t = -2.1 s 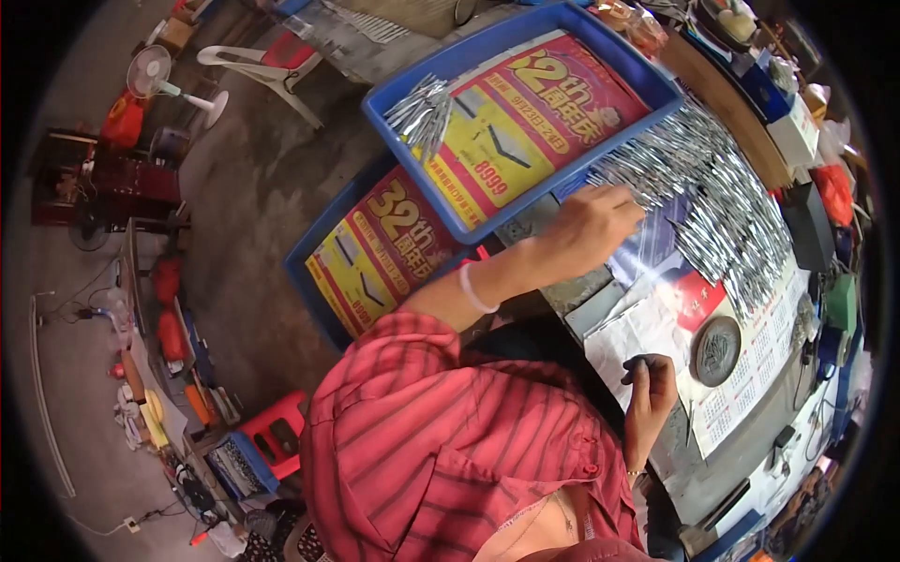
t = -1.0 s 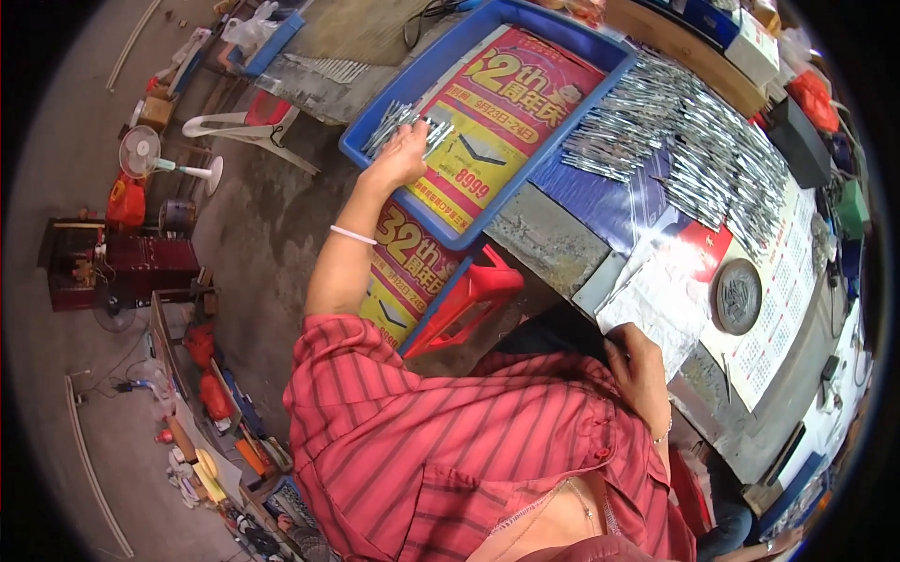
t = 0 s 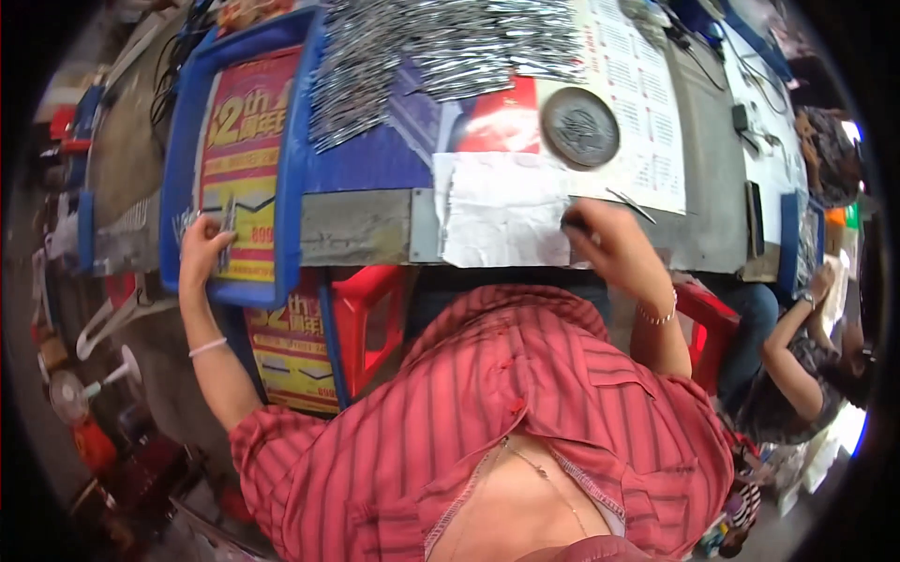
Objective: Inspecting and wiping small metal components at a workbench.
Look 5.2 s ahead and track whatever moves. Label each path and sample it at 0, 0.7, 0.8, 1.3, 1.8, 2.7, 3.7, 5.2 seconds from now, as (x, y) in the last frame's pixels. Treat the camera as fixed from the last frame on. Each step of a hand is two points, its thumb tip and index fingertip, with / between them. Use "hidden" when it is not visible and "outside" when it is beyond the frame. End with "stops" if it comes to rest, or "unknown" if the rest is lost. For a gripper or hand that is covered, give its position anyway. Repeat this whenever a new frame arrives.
left hand: (228, 234)/(218, 232) (313, 249)/(322, 219) (430, 245)/(446, 218) (486, 261)/(483, 252) (494, 271)/(492, 262) (485, 273)/(485, 252) (466, 272)/(459, 255) (229, 225)/(223, 225)
right hand: (573, 235)/(578, 224) (598, 121)/(593, 109) (602, 132)/(599, 120) (528, 233)/(524, 225) (516, 240)/(513, 236) (510, 240)/(510, 238) (490, 230)/(489, 238) (520, 237)/(519, 233)

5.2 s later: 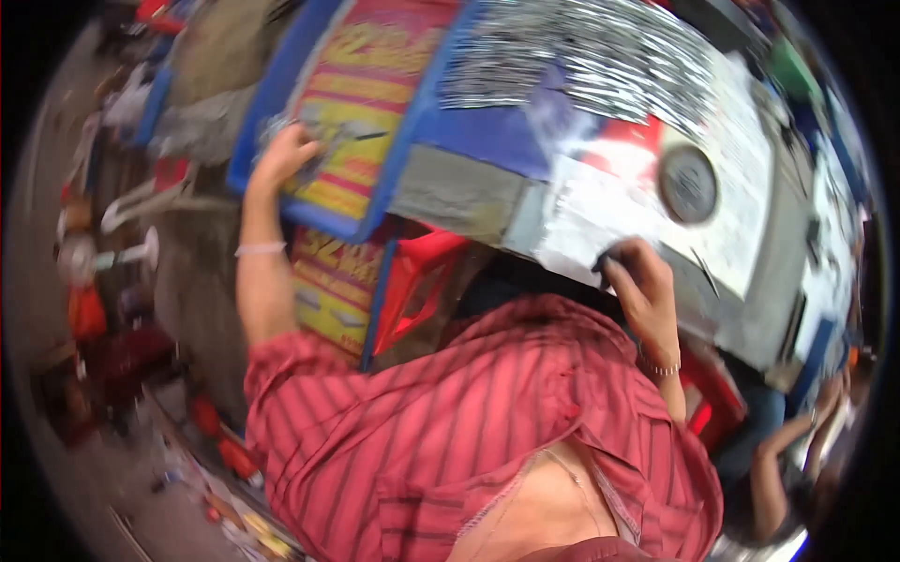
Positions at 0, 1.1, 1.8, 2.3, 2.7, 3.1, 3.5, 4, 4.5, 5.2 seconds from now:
slim silver metal component: hidden hidden (594, 264) (592, 276) (592, 285) (589, 288) (583, 281) (584, 272) (584, 249) (591, 242)
slim silver metal component: hidden (493, 167) (478, 177) stops
left hand: (315, 144)/(309, 142) (478, 175)/(480, 165) (577, 277)/(580, 259) (577, 284)/(581, 269) (576, 290)/(580, 274) (570, 289)/(575, 279) (563, 289)/(568, 275) (566, 278)/(572, 263) (560, 258)/(566, 243) (567, 247)/(576, 235)
right hand: (613, 262)/(613, 258) (701, 192)/(705, 182) (644, 242)/(633, 237) (629, 285)/(622, 269) (630, 296)/(631, 272) (626, 301)/(627, 278) (607, 288)/(610, 284) (604, 271)/(608, 278) (603, 245)/(600, 252) (634, 245)/(627, 247)

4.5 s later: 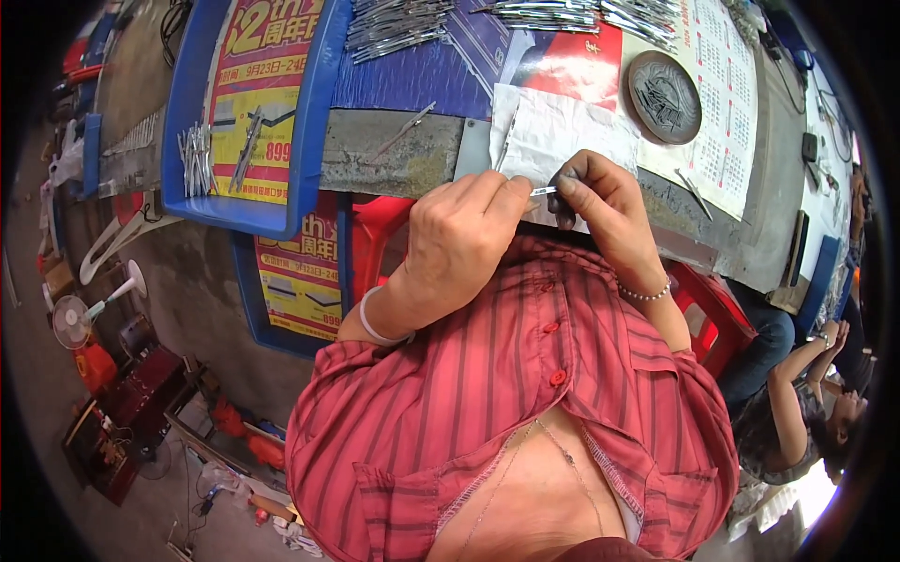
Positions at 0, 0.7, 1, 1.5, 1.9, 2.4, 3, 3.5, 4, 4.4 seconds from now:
metal tweezers: (695, 194) (695, 194) (690, 188) (696, 242) (680, 238) (682, 239) (667, 237) (695, 230) (704, 196) (713, 175)
slim silver metal component: (540, 191) (546, 182) (568, 189) (595, 205) (595, 207) (591, 204) (584, 207) (579, 207) (583, 208) (579, 220)
left hand: (513, 207)/(517, 189) (519, 193)/(526, 178) (559, 204)/(561, 186) (588, 221)/(586, 202) (588, 219)/(590, 203) (577, 220)/(583, 204) (574, 221)/(578, 203) (570, 220)/(575, 203) (573, 218)/(574, 200) (571, 228)/(577, 214)
right hand: (564, 183)/(562, 191) (603, 176)/(595, 179) (701, 211)/(710, 179) (673, 233)/(693, 221) (645, 228)/(662, 220) (651, 234)/(658, 225) (632, 224)/(645, 220) (671, 224)/(673, 219) (704, 212)/(707, 189) (617, 207)/(610, 205)

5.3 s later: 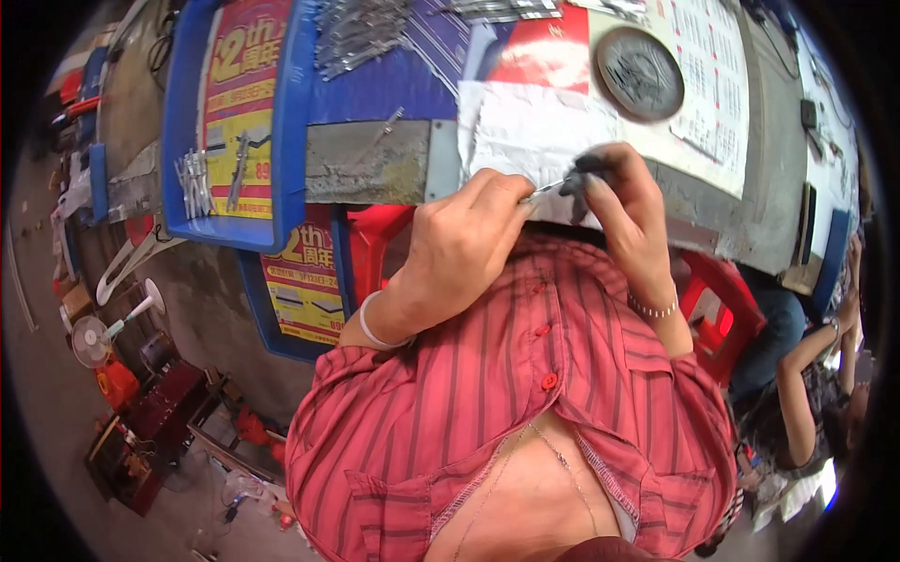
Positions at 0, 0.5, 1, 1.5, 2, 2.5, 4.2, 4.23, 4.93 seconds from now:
slim silver metal component: (377, 138) (377, 138) (377, 138) (377, 138) (382, 130) (378, 125) (545, 224) stops
left hand: (517, 203)/(517, 187) (373, 20)/(367, 15) (365, 76)/(357, 54) (378, 139)/(370, 117) (388, 131)/(380, 103) (380, 135)/(364, 103) (537, 229)/(543, 215) stops
right hand: (585, 183)/(584, 172) (572, 526)/(441, 474) (585, 542)/(424, 497) (540, 551)/(397, 509) (544, 550)/(393, 517) (674, 87)/(671, 71) (596, 222)/(586, 180) (595, 221)/(586, 180) (590, 218)/(582, 174)

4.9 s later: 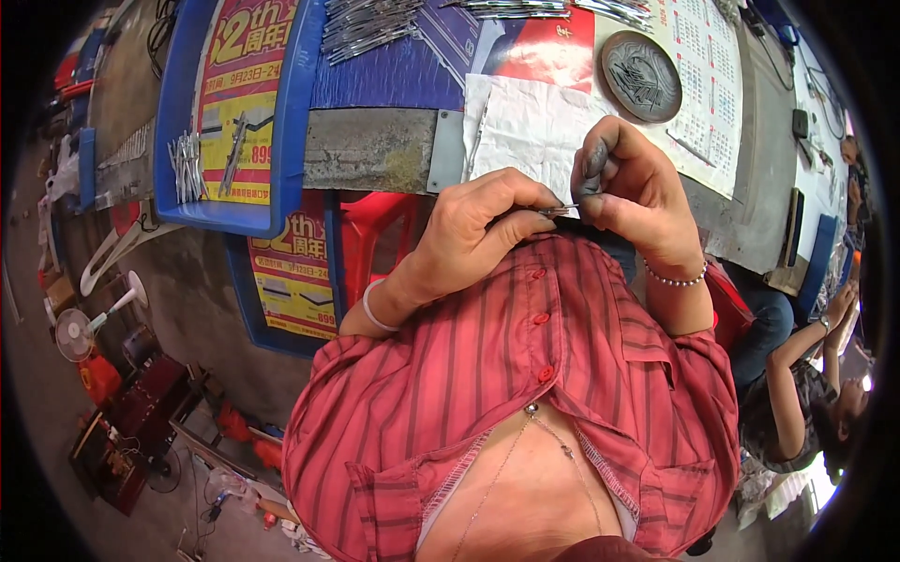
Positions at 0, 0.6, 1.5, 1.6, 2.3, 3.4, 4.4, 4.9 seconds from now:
slim silver metal component: (554, 211) (548, 211) (540, 203) (541, 204) (533, 194) hidden hidden hidden
left hand: (542, 222)/(548, 204) (535, 218)/(540, 203) (532, 222)/(523, 207) (531, 221)/(524, 206) (526, 208)/(514, 197) (276, 123)/(271, 112) (234, 159)/(236, 148) (225, 168)/(226, 155)
right hand: (597, 206)/(590, 165) (590, 213)/(586, 178) (565, 196)/(569, 202) (564, 196)/(569, 203) (551, 183)/(560, 196) (559, 179)/(561, 186) (541, 212)/(547, 209) (679, 113)/(681, 108)

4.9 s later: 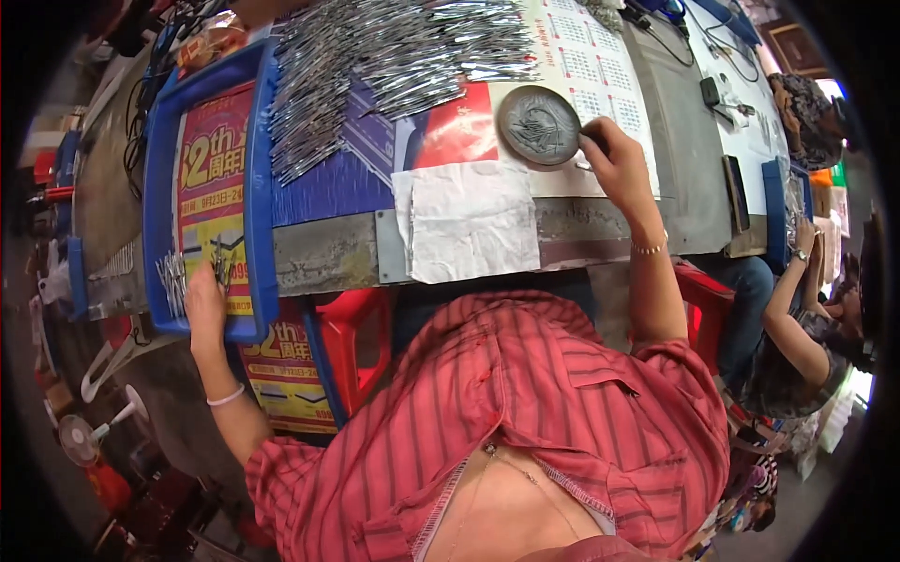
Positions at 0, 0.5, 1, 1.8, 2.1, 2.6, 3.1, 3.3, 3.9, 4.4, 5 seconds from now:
slim silver metal component: hidden (199, 289) (422, 289) (475, 252) (473, 255) (475, 253) (483, 262) (472, 258) (474, 261) (467, 259) hidden
left hand: (210, 283)/(208, 271) (205, 290)/(182, 266) (413, 282)/(404, 229) (472, 264)/(483, 239) (468, 264)/(481, 241) (465, 268)/(476, 244) (459, 278)/(473, 255) (459, 277)/(462, 255) (460, 281)/(457, 262) (449, 280)/(449, 263) (324, 141)/(323, 136)
right hand: (580, 142)/(581, 137) (537, 123)/(536, 113) (540, 123)/(543, 111) (513, 238)/(502, 220) (510, 243)/(503, 222) (508, 240)/(503, 220) (504, 261)/(501, 242) (494, 251)/(496, 240) (486, 249)/(498, 253) (478, 248)/(493, 252) (494, 226)/(495, 229)

